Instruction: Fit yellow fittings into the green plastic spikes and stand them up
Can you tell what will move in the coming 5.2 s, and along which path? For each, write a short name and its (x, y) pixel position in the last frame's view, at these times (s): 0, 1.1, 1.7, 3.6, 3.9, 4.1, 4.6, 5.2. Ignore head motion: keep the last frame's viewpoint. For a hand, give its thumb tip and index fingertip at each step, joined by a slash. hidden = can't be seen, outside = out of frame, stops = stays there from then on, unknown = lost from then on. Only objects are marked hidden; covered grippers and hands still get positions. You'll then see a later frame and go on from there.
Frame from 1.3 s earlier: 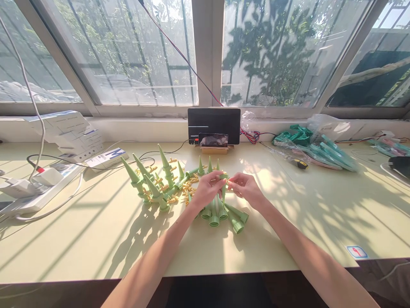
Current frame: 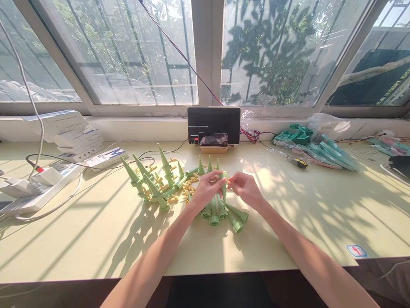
green plastic spike: (224, 187) (222, 187) (219, 193) hidden hidden hidden (216, 181) (220, 186)
small yellow fitting: (227, 181) (226, 179) (221, 188) hidden hidden hidden hidden hidden
small yellow fitting: hidden hidden hidden hidden hidden (191, 178) (231, 177) (230, 181)
left hand: (227, 179)/(225, 175) (225, 178)/(224, 176) (220, 182)/(218, 191) (243, 211)/(232, 216) (244, 211)/(234, 215) (243, 207)/(236, 211) (220, 176)/(218, 184) (220, 187)/(214, 188)
right hand: (227, 183)/(231, 184) (227, 178)/(230, 184) (223, 189)/(225, 195) unknown

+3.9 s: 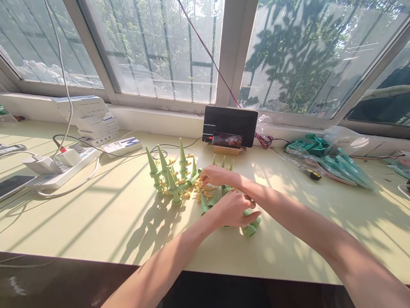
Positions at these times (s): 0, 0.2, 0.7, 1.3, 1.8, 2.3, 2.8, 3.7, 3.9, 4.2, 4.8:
green plastic spike: hidden hidden (231, 180) (233, 186) (231, 195) (232, 191) (233, 189) stops
small yellow fitting: hidden (204, 175) (244, 179) (244, 182) (242, 187) (242, 185) stops
left hand: (258, 214)/(246, 217) (257, 209)/(248, 213) (235, 176)/(233, 184) (233, 187)/(227, 188) (233, 188)/(228, 189) (233, 179)/(230, 182) (237, 175)/(232, 179) (239, 176)/(236, 183) stops
right hand: (206, 181)/(209, 183) (209, 175)/(209, 179) (245, 180)/(245, 180) (246, 183)/(243, 184) (244, 188)/(242, 192) (245, 185)/(242, 188) (247, 183)/(243, 184) (244, 186)/(242, 184) (243, 186)/(243, 185) (245, 183)/(245, 193) (243, 186)/(242, 186)

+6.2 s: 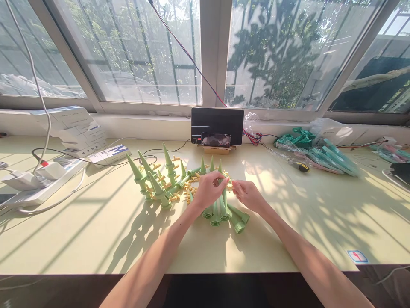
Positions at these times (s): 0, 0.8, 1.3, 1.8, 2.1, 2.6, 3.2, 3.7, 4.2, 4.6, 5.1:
left hand: (228, 179)/(226, 184) (231, 187)/(229, 176) (232, 188)/(233, 177) (229, 185)/(228, 174) (230, 187)/(229, 175) (229, 187)/(231, 176) (228, 187)/(232, 176) (230, 187)/(232, 175) (225, 177)/(224, 175) (225, 175)/(224, 178) (220, 169)/(219, 175)
right hand: (233, 181)/(238, 195) (233, 181)/(234, 186) (236, 179)/(242, 191) (233, 181)/(232, 187) (234, 182)/(234, 189) (234, 183)/(235, 191) (233, 182)/(233, 191) (233, 181)/(235, 191) (232, 181)/(233, 176) (232, 191)/(230, 180) (236, 194)/(231, 185)

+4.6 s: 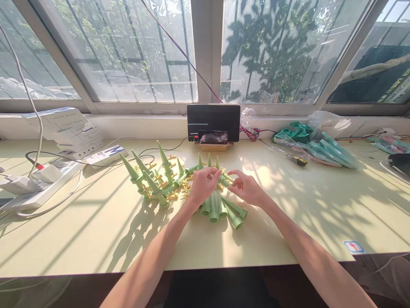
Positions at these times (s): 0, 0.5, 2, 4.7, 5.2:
green plastic spike: (236, 208) (236, 208) (232, 190) (229, 173) (229, 172)
left hand: (221, 172)/(221, 175) (216, 166)/(216, 172) (221, 169)/(221, 175) (239, 188)/(234, 171) (239, 188)/(233, 170)

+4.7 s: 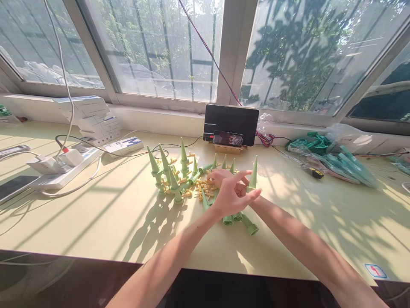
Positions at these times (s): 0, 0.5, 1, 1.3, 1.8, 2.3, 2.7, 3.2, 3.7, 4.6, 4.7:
green plastic spike: (254, 175) (253, 174) (247, 169) (238, 164) (234, 165) (238, 166) (240, 165) (240, 166) (240, 168) (241, 171) (241, 173)
left hand: (261, 192)/(254, 174) (260, 191)/(253, 173) (256, 184)/(250, 170) (245, 175)/(239, 169) (240, 174)/(234, 172) (242, 178)/(239, 175) (244, 176)/(243, 177) (244, 178)/(243, 179) (245, 180)/(244, 182) (244, 176)/(243, 181) (244, 176)/(243, 182)

